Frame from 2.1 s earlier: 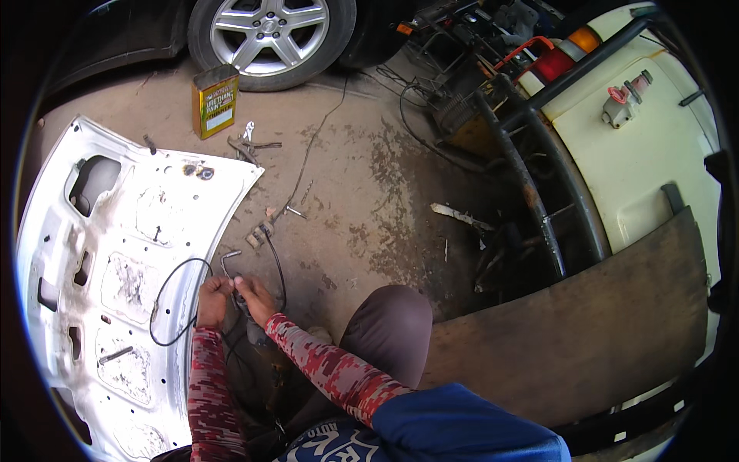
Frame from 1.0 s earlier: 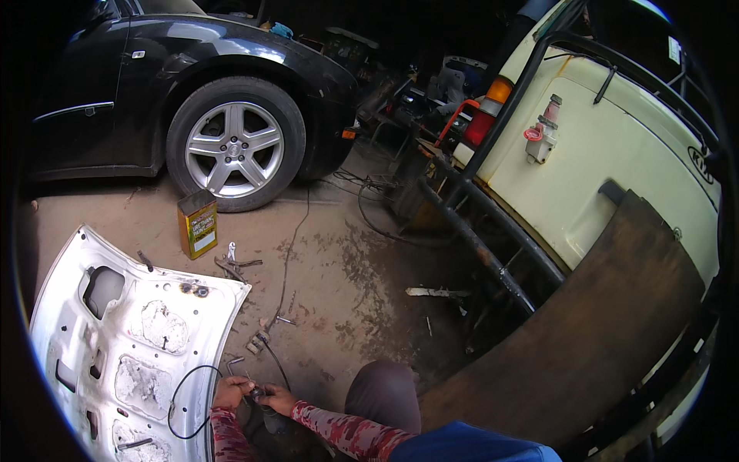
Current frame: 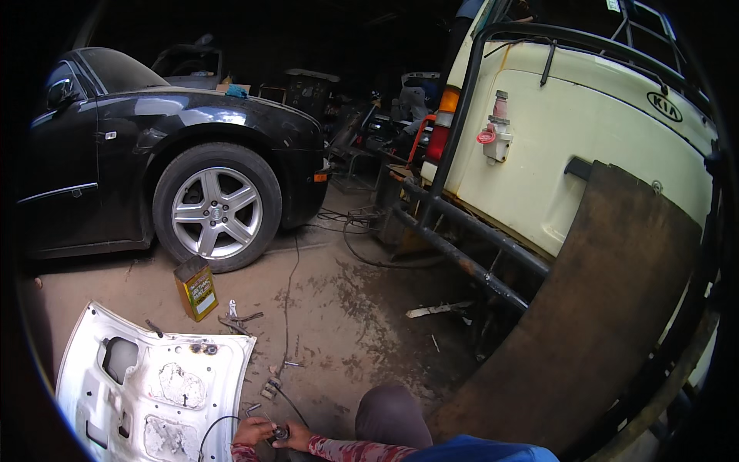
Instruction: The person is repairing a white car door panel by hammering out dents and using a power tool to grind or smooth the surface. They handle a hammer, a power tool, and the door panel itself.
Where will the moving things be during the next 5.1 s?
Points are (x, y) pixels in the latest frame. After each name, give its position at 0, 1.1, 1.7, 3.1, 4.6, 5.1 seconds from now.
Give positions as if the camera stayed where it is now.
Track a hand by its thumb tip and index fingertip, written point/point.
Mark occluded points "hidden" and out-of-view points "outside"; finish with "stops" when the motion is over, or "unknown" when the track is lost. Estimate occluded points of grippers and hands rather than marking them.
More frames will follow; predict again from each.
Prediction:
yellow and black power drill: (286, 450) (289, 452) (295, 460) stops

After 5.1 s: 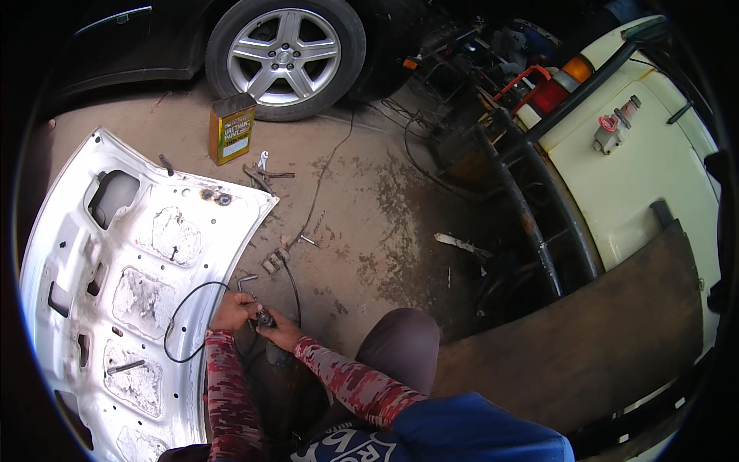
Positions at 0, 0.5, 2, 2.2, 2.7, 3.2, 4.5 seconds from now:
left hand: (260, 306)/(258, 309) (260, 302)/(261, 306) (257, 302)/(262, 303) (257, 302)/(261, 304) (257, 302)/(261, 304) (257, 302)/(260, 305) (275, 315)/(255, 329)
right hand: (257, 326)/(261, 309) (263, 329)/(269, 308) (261, 324)/(269, 312) (260, 325)/(270, 310) (258, 326)/(267, 311) (255, 326)/(265, 312) (258, 335)/(257, 328)

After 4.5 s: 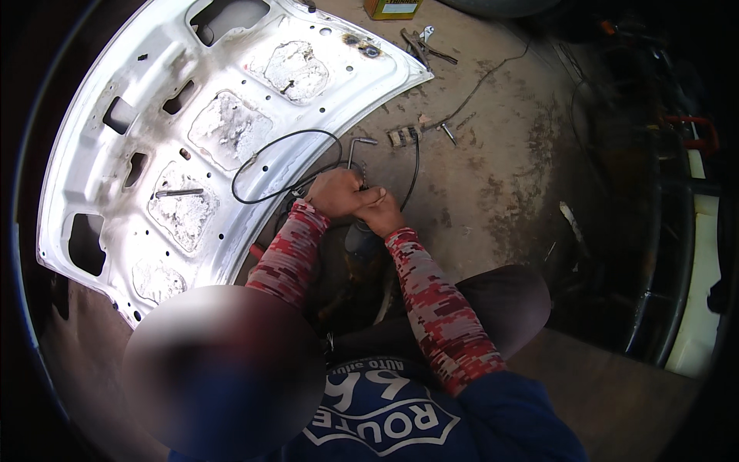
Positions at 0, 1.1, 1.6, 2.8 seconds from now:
yellow and black power drill: (363, 245) (423, 259) (399, 230) (399, 248)
black power cord: (298, 179) (319, 190) (297, 176) (322, 199)
left hand: (382, 193)/(350, 198) (360, 228)/(350, 223) (266, 163)/(253, 162) (172, 192)/(170, 197)
right hand: (349, 207)/(352, 198) (464, 202)/(465, 205) (418, 164)/(421, 175) (385, 181)/(396, 180)

